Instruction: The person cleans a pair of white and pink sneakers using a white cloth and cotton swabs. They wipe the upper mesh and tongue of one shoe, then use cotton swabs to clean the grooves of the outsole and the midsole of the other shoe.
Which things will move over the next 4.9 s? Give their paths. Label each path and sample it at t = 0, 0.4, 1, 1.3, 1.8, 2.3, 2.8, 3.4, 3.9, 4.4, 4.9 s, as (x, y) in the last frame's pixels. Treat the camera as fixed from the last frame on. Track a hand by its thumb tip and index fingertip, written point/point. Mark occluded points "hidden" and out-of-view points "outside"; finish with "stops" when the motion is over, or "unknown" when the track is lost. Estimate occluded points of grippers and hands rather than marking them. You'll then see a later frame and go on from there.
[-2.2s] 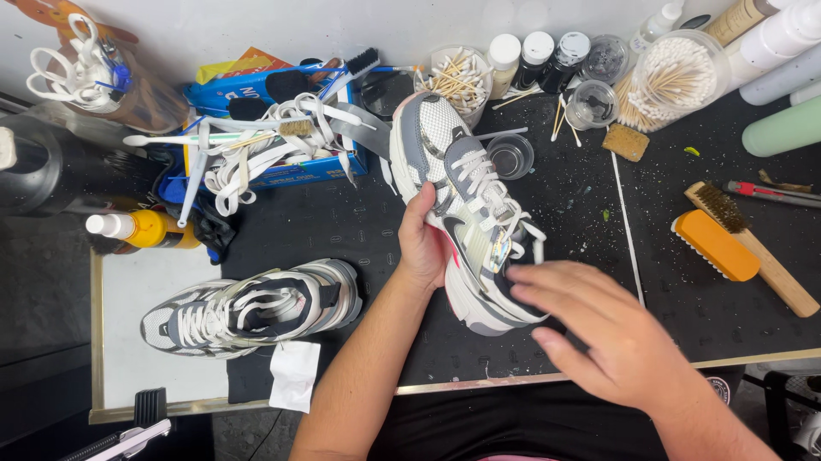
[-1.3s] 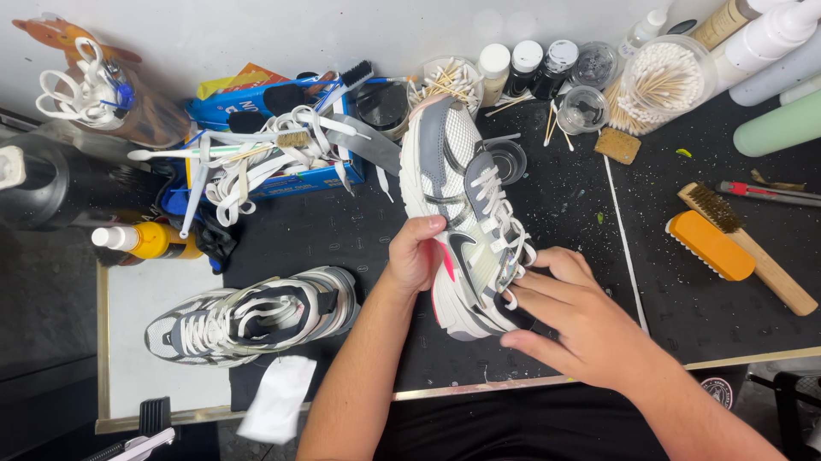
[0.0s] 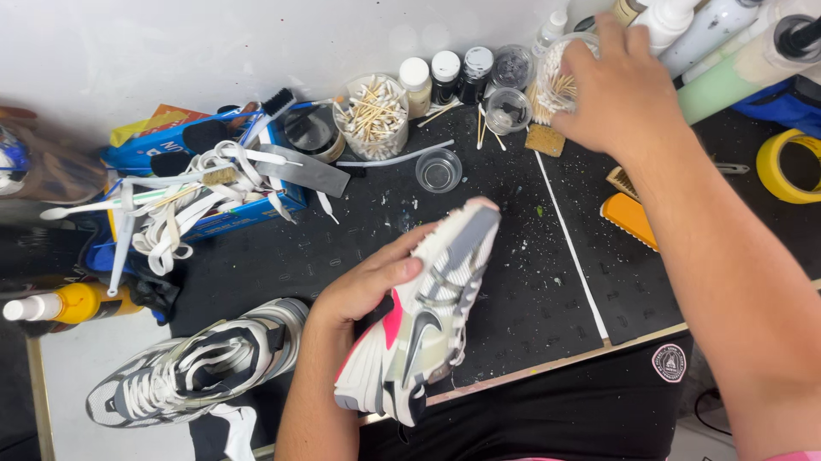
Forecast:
white and grey sneaker with pink sole: (421, 311) (442, 319) (443, 335) (460, 337) stops
large clear tub of cotton swabs: (562, 82) (553, 88) (521, 193) (508, 196) (502, 215) (505, 211) (532, 202) (537, 199) (556, 185) (578, 155) (592, 152)
clear round plastic lid: (568, 69) (562, 76) (535, 185) (518, 189) (506, 209) (494, 183) (482, 141) (482, 149) (563, 82) stops
left hand: (415, 262)/(444, 230) (461, 296)/(460, 233) (465, 297)/(463, 258) (479, 246)/(456, 190) (501, 254)/(463, 191) (500, 252)/(467, 186) (492, 179)/(496, 190) (518, 226)/(519, 195) (541, 215)/(537, 186) (561, 171)/(567, 129) (534, 139)/(551, 115)
right hand: (563, 120)/(572, 65) (558, 116)/(569, 57) (532, 225)/(530, 166) (509, 231)/(510, 180) (512, 251)/(493, 204) (503, 205)/(501, 173) (536, 211)/(528, 178) (532, 203)/(531, 182) (566, 179)/(561, 167) (589, 157)/(582, 137) (603, 159)/(605, 141)

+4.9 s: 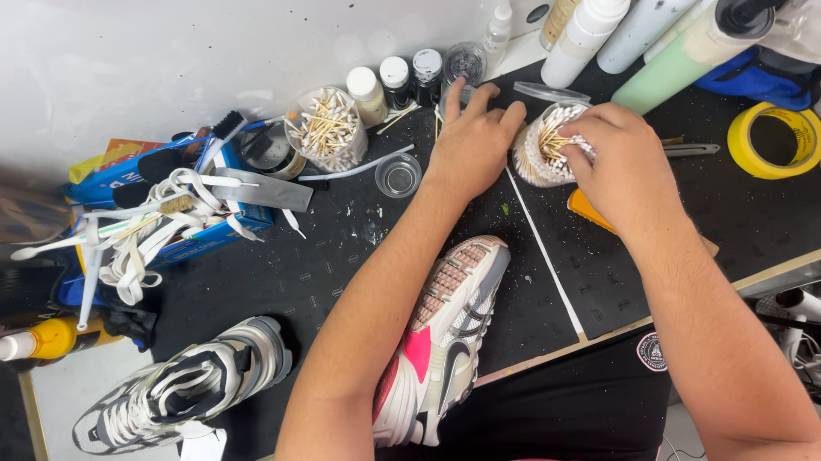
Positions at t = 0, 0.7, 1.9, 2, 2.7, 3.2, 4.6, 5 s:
white and grey sneaker with pink sole: (440, 341) (440, 341) (440, 341) (440, 341) (440, 341) (440, 341) (403, 312) (399, 320)
large clear tub of cotton swabs: (552, 147) (520, 127) (543, 129) stops
bunch of cotton swabs: hidden (523, 115) (556, 100) (554, 99) (463, 168) (448, 173) (424, 168) (424, 168)
single wooden cotton swab: hidden hidden hidden hidden hidden hidden (475, 204) (437, 249)
left hand: (499, 137)/(512, 111) (470, 72)/(454, 49) (406, 213)/(402, 209) (402, 209)/(398, 206) (384, 201)/(380, 202) (381, 202)/(377, 202) (409, 277)/(357, 198) (341, 250)/(365, 223)
right hand: (565, 153)/(565, 134) (532, 116)/(529, 106) (603, 87)/(590, 81) (603, 89)/(590, 82) (500, 154)/(493, 146) (473, 177)/(472, 167) (481, 219)/(479, 218) (441, 273)/(433, 271)

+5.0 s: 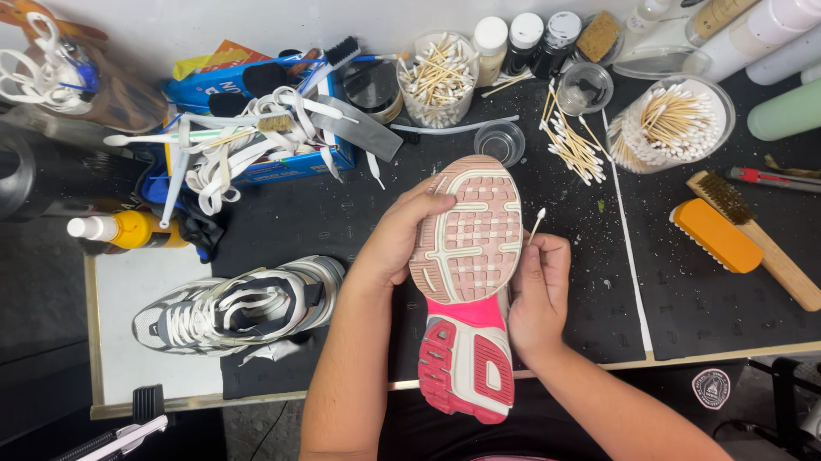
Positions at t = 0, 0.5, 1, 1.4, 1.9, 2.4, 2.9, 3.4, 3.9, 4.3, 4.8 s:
white and grey sneaker with pink sole: (466, 287) (439, 295) (446, 299) (431, 292) (439, 306) (442, 305) (442, 303) (438, 306) (448, 309) stops
single wooden cotton swab: (535, 227) (532, 153) (515, 147) (538, 127) (514, 198) (513, 198) (511, 205) (510, 207) (500, 193) (481, 189) (490, 196)
left hand: (446, 198)/(467, 178) (406, 224)/(457, 164) (433, 185)/(487, 185) (417, 170)/(479, 187) (427, 196)/(469, 206) (435, 196)/(478, 204) (432, 197)/(479, 204) (432, 199)/(480, 207) (445, 188)/(485, 201) stops
right hand: (532, 252)/(523, 248) (551, 171)/(550, 165) (525, 152)/(527, 145) (546, 139)/(554, 138) (529, 201)/(541, 189) (515, 200)/(529, 188) (507, 204)/(521, 198) (510, 208)/(527, 204) (506, 190)/(520, 179) (484, 187)/(494, 175) (497, 189)/(511, 184)

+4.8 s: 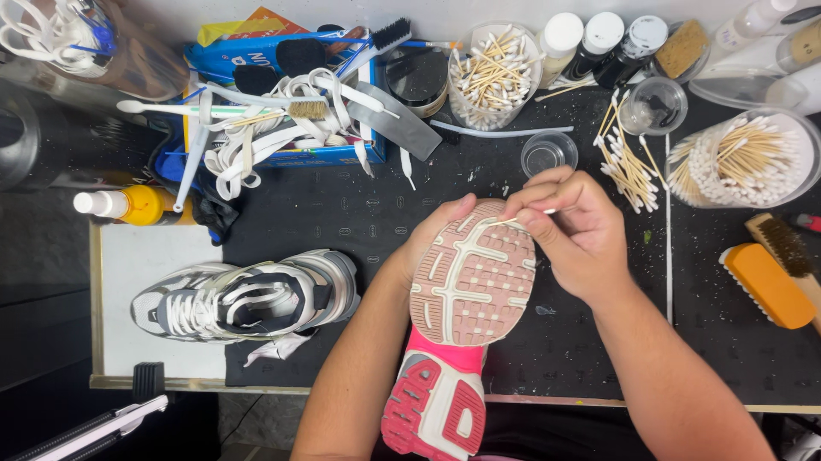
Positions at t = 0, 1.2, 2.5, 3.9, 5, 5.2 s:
single wooden cotton swab: (521, 218) (537, 234) (545, 233) (553, 159) (496, 242) (520, 254)
right hand: (530, 211)/(547, 208) (548, 248)/(535, 230) (542, 245)/(538, 230) (550, 170)/(557, 163) (498, 253)/(494, 241) (514, 262)/(510, 250)

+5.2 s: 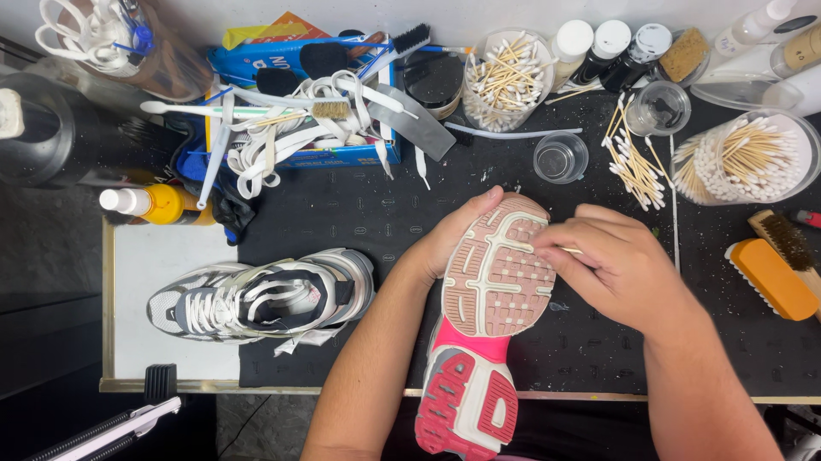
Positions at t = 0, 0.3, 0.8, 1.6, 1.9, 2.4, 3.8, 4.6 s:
single wooden cotton swab: (552, 247) (558, 252) (544, 236) (541, 238) (529, 234) (585, 158) (540, 225) (539, 219)
right hand: (546, 255)/(542, 243) (555, 257)/(552, 245) (549, 244)/(548, 230) (544, 243)/(539, 230) (541, 243)/(534, 229) (585, 162)/(592, 159) (539, 241)/(539, 229) (535, 242)/(535, 227)

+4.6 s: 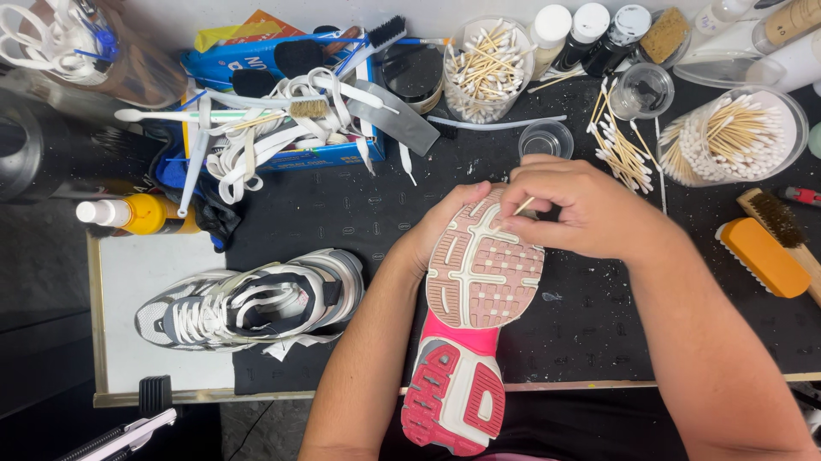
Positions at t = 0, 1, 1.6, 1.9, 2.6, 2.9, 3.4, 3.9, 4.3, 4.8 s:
single wooden cotton swab: (518, 210) (500, 230) (507, 245) (576, 164) (560, 200) (516, 250) (507, 255) (509, 249) (508, 263) (504, 261)
left hand: (483, 183)/(521, 201) (482, 182)/(519, 197) (473, 174)/(507, 186) (480, 177)/(511, 196) (476, 175)/(509, 196) (476, 179)/(509, 187) stops
right hand: (515, 233)/(514, 218) (502, 246)/(497, 229) (504, 256)/(500, 241) (562, 174)/(564, 169) (553, 202)/(544, 194) (512, 257)/(507, 243) (501, 256)/(496, 245) (502, 254)/(497, 244) (499, 263)/(494, 252) (493, 266)/(491, 254)

